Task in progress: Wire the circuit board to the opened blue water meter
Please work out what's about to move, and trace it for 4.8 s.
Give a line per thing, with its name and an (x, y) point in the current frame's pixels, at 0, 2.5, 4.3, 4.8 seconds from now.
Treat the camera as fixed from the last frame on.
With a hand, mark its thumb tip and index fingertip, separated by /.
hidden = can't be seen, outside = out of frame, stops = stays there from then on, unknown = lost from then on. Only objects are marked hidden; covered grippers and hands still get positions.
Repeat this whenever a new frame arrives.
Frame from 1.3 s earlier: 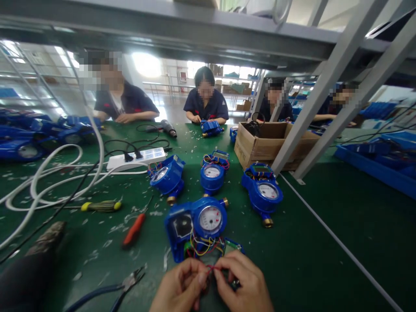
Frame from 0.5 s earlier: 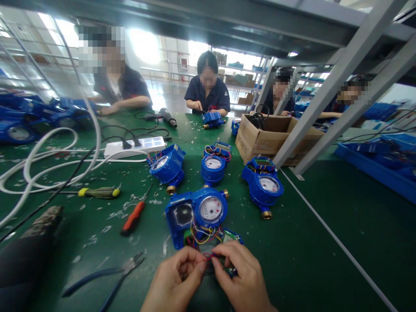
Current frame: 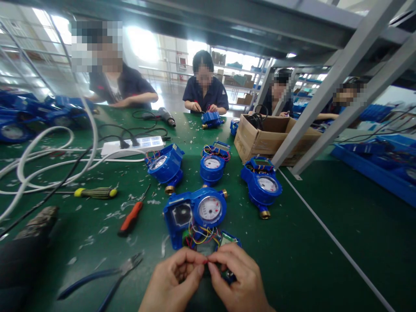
left hand: (206, 265)/(205, 266) (203, 265)/(200, 274) unknown
right hand: (215, 262)/(209, 262) (212, 266)/(205, 271) unknown

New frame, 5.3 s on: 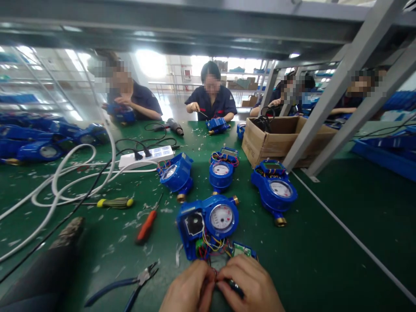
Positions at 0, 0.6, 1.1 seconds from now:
left hand: (208, 280)/(211, 290) (213, 282)/(216, 290) (219, 286)/(219, 299)
right hand: (224, 276)/(221, 282) (226, 274)/(223, 282) (231, 274)/(231, 289)

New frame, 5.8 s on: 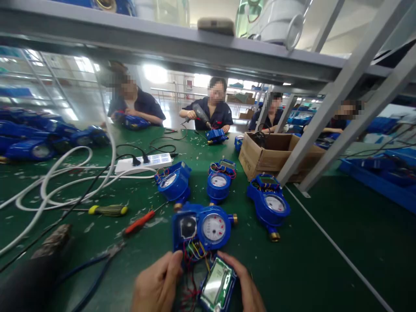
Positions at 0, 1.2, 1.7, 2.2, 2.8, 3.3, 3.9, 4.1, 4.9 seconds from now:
green LCD circuit board in blue holder with wires: (217, 284) hidden hidden (210, 294) (217, 288) stops

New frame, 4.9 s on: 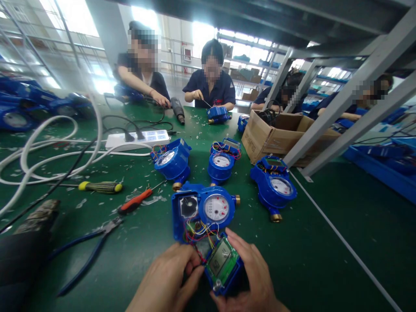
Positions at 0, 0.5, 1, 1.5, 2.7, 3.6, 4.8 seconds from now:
green LCD circuit board in blue holder with wires: (222, 263) (224, 265) (231, 258) (222, 266) (216, 269) (218, 271) (211, 280)
left hand: (198, 267)/(195, 276) (202, 258)/(199, 273) (194, 266)/(198, 268) (177, 240)/(172, 250) (172, 227)/(170, 232) (186, 258)/(188, 264) (181, 244)/(187, 240)
right hand: (217, 288)/(231, 241) (220, 290)/(233, 242) (229, 283)/(239, 230) (227, 299)/(227, 240) (214, 296)/(227, 244) (211, 296)/(224, 248) outside/(218, 258)

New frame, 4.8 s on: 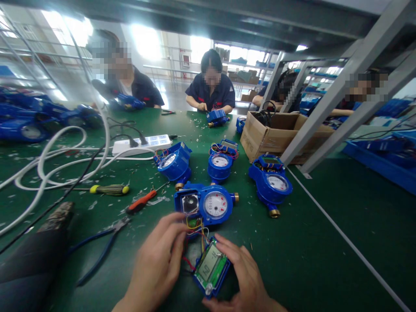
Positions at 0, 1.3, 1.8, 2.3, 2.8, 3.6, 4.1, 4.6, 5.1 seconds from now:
green LCD circuit board in blue holder with wires: (212, 268) (204, 272) (205, 272) (205, 275) (204, 275) (205, 276) (204, 275) (203, 276) (203, 271)
left hand: (183, 237)/(189, 233) (193, 238)/(192, 250) (194, 245)/(201, 241) (196, 246)/(197, 252) (194, 245)/(199, 240) (199, 243)/(198, 251) stops
right hand: (206, 303)/(218, 248) (202, 243)/(199, 244) (206, 242)/(202, 246) (208, 246)/(202, 247) (208, 245)/(203, 247) (207, 242)/(203, 246) (209, 243)/(202, 248) (207, 242)/(201, 249) (212, 245)/(199, 244)

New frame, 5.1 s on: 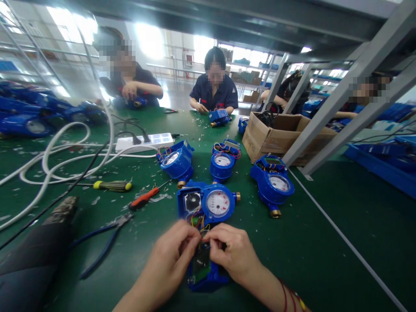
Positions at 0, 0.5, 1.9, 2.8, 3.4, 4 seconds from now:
left hand: (199, 240)/(199, 248) (199, 239)/(199, 249) (200, 237)/(198, 247) (201, 239)/(198, 247) (203, 245)/(207, 243) (206, 242)/(203, 250)
right hand: (214, 242)/(201, 241) (209, 241)/(200, 243) (209, 235)/(213, 234) (208, 240)/(206, 237) (211, 232)/(208, 237) (210, 237)/(207, 240)

